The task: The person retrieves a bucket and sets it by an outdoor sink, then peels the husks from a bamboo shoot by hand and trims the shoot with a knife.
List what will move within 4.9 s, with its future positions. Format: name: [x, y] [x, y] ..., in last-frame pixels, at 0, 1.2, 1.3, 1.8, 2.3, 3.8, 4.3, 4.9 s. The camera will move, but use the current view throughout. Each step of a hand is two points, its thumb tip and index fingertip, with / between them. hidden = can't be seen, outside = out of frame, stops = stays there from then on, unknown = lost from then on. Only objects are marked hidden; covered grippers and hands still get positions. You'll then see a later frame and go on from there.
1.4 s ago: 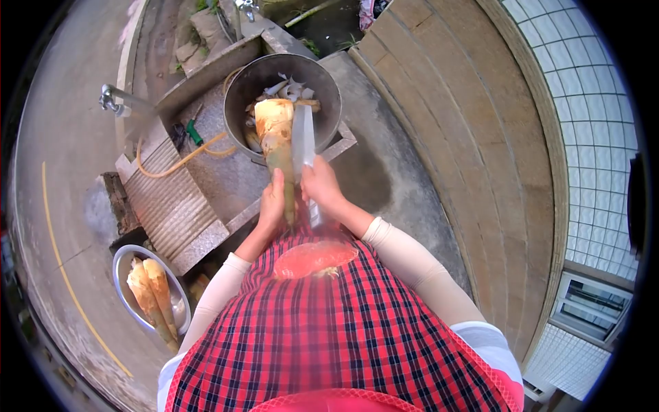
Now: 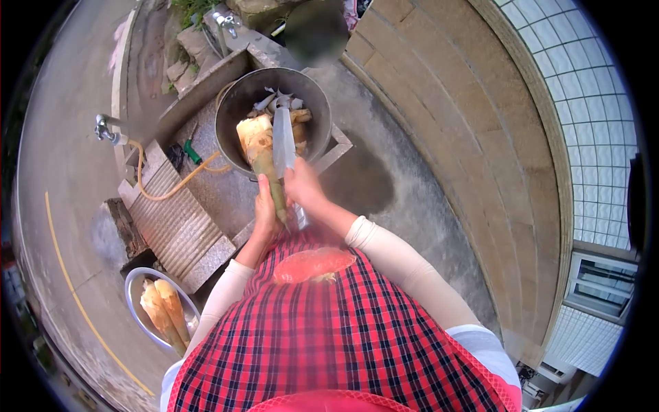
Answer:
steel kitchen cleaver: [285, 152] [287, 142] [286, 144] [284, 168] [287, 170] [288, 155] [281, 125] [273, 108]
left hand: [259, 174]/[284, 188] [260, 199]/[275, 220] [259, 199]/[276, 220] [252, 198]/[278, 221] [262, 197]/[284, 215] [266, 190]/[283, 203] [270, 192]/[285, 207] [272, 199]/[279, 207]
right hand: [287, 167]/[291, 171] [288, 157]/[289, 161] [288, 160]/[289, 164] [287, 182]/[292, 191] [286, 190]/[294, 196] [285, 175]/[292, 176] [277, 145]/[284, 144] [279, 121]/[282, 118]

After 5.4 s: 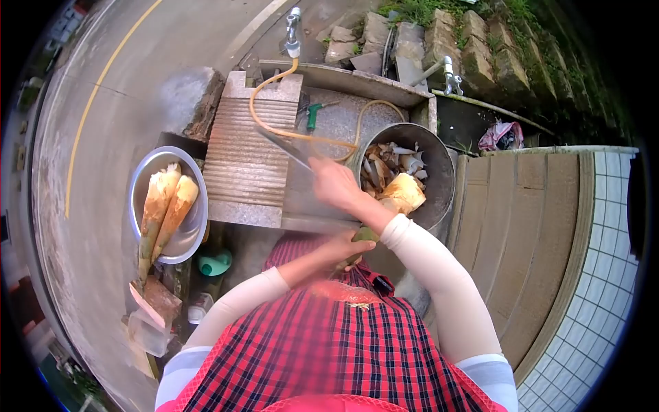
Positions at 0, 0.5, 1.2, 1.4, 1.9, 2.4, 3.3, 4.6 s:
bamboo shoot: [391, 206] [387, 212] [385, 214] [389, 215] [390, 215] [391, 212] [391, 221] [384, 221]
steel kitchen cleaver: [295, 156] [262, 175] [264, 181] stops
left hand: [375, 245]/[374, 246] [365, 247]/[366, 247] [363, 252]/[361, 250] [369, 259]/[367, 251] [380, 266]/[375, 252] [385, 265]/[377, 255] [374, 261]/[371, 252] [361, 245]/[364, 236]
right hand: [320, 178]/[317, 166] [268, 196]/[266, 185] [413, 203]/[427, 195] [414, 204]/[425, 191] [410, 200]/[416, 176] [406, 195]/[413, 176] [419, 200]/[410, 186] [411, 218]/[402, 207]

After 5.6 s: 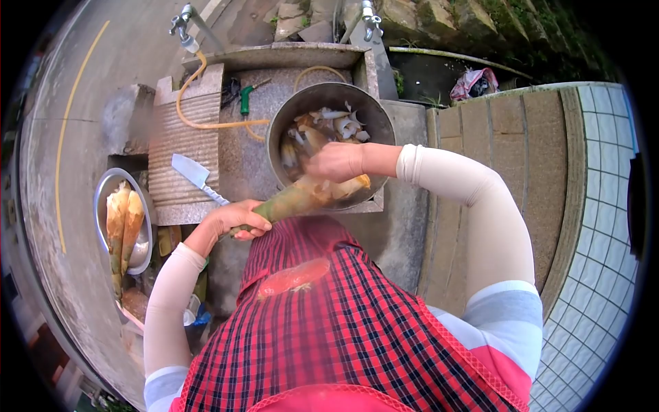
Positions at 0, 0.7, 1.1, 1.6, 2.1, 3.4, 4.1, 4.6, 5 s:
bamboo shoot: [297, 199] [309, 188] [319, 197] [314, 204] [316, 207] [323, 167] [332, 168] stops
steel kitchen cleaver: [198, 177] [198, 177] [198, 177] [198, 177] [198, 177] [398, 136] [350, 146] [344, 146] [342, 145]
left hand: [267, 228]/[271, 221] [273, 234]/[278, 219] [281, 244]/[278, 229] [279, 243]/[275, 226] [282, 245]/[275, 229] [326, 188]/[323, 195] [324, 180]/[340, 191] stops
right hand: [326, 175]/[322, 172] [346, 133]/[339, 131] [351, 124]/[345, 118] [343, 166]/[346, 164] [323, 134]/[326, 128] [394, 164]/[404, 165] [359, 151]/[359, 152] [352, 154]/[353, 156] [351, 155]/[352, 161]

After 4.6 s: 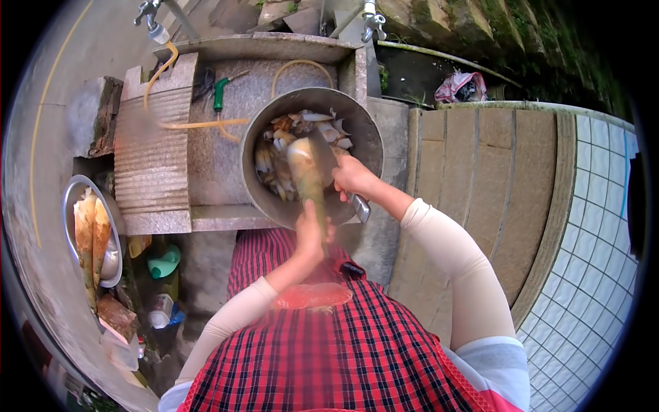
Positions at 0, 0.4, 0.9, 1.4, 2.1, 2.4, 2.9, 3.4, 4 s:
steel kitchen cleaver: [327, 165] [326, 164] [325, 160] [320, 157] [321, 160] [320, 158] [318, 155] [312, 145] [306, 132]
left hand: [307, 200]/[322, 211] [308, 200]/[323, 212] [314, 200]/[320, 211] [312, 200]/[321, 212] [311, 195]/[322, 204] [300, 186]/[317, 199] [305, 187]/[319, 198] [304, 186]/[316, 198] [296, 190]/[309, 209]
right hand: [336, 173]/[336, 175] [335, 176]/[335, 181] [333, 170]/[330, 177] [322, 172]/[319, 173] [326, 169]/[323, 175] [325, 168]/[321, 173] [319, 168]/[316, 174] [308, 159]/[308, 165] [305, 144]/[305, 152]

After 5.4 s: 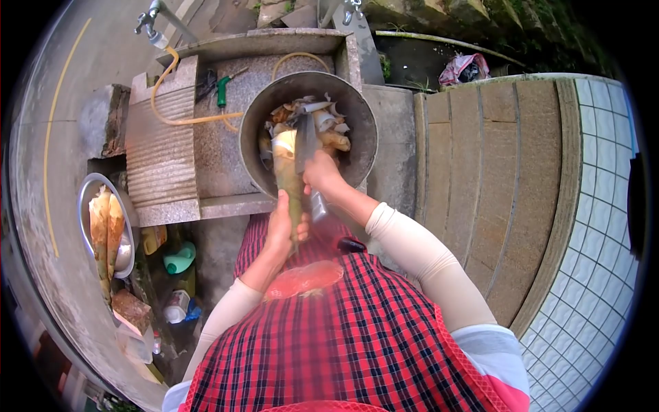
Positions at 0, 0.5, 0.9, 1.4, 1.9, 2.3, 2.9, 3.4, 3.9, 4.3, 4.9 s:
bamboo shoot: [289, 180] [290, 179] [288, 181] [294, 159] [302, 170] [281, 184] [288, 186] [290, 186] [292, 180] [289, 177] [279, 176]
steel kitchen cleaver: [307, 154] [309, 162] [311, 190] [167, 170] [171, 174] [177, 174] stops
left hand: [281, 190]/[303, 203] [283, 190]/[308, 205] [280, 188]/[307, 206] [303, 207]/[304, 213] [308, 219]/[309, 223] [272, 228]/[274, 226] [298, 231]/[292, 228] [306, 229]/[297, 226] [307, 231]/[299, 226] [299, 230]/[300, 228] [286, 227]/[271, 219]
right hand: [307, 163]/[307, 166] [309, 177]/[308, 179] [316, 199]/[312, 204] [193, 189]/[183, 174] [184, 192]/[179, 184] [323, 143]/[326, 136] [299, 176]/[302, 156] [292, 176]/[295, 162] [304, 174]/[301, 156] [302, 172]/[304, 153] [293, 175]/[301, 167]

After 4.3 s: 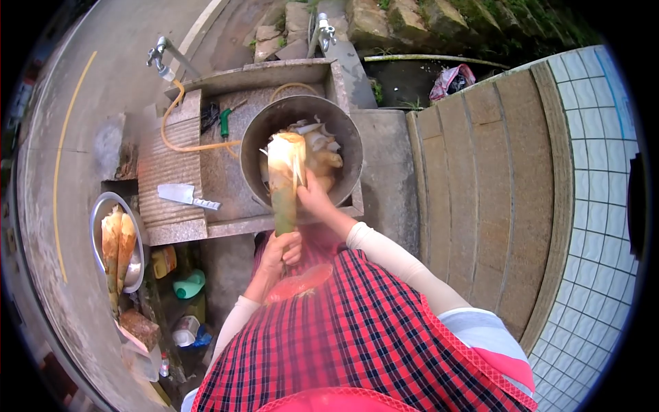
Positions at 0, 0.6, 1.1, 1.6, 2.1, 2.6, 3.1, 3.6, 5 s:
bamboo shoot: [284, 188] [275, 187] [268, 179] [267, 174] [290, 189] [292, 194] [293, 193] [290, 197] [285, 189]
left hand: [295, 234]/[296, 233] [283, 232]/[269, 226] [283, 233]/[278, 228] [269, 219]/[276, 218] [290, 240]/[283, 231] [287, 239]/[276, 229] [289, 240]/[276, 230] [289, 242]/[279, 232] [284, 240]/[288, 234]
right hand: [297, 185]/[298, 169] [289, 187]/[295, 180] [295, 189]/[290, 178] [303, 177]/[302, 173] [326, 156]/[329, 156] [324, 150]/[322, 155] [301, 167]/[304, 162] [323, 164]/[320, 168] [297, 180]/[296, 177]

